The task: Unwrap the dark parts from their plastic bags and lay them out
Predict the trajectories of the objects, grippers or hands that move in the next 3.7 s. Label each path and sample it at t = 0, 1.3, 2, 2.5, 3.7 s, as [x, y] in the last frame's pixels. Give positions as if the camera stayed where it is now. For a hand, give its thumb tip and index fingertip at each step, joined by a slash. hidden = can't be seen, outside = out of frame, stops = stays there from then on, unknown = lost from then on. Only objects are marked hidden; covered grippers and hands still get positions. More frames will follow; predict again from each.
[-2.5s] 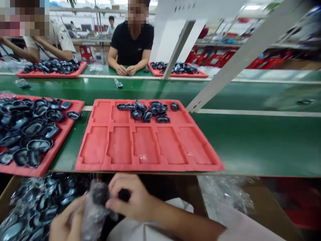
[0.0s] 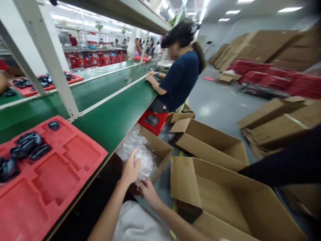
clear plastic bag: [144, 164] [137, 155] hidden hidden hidden
left hand: [138, 159]/[138, 149] [122, 149]/[122, 148] unknown
right hand: [130, 178]/[133, 188] [133, 155]/[134, 154] outside outside unknown

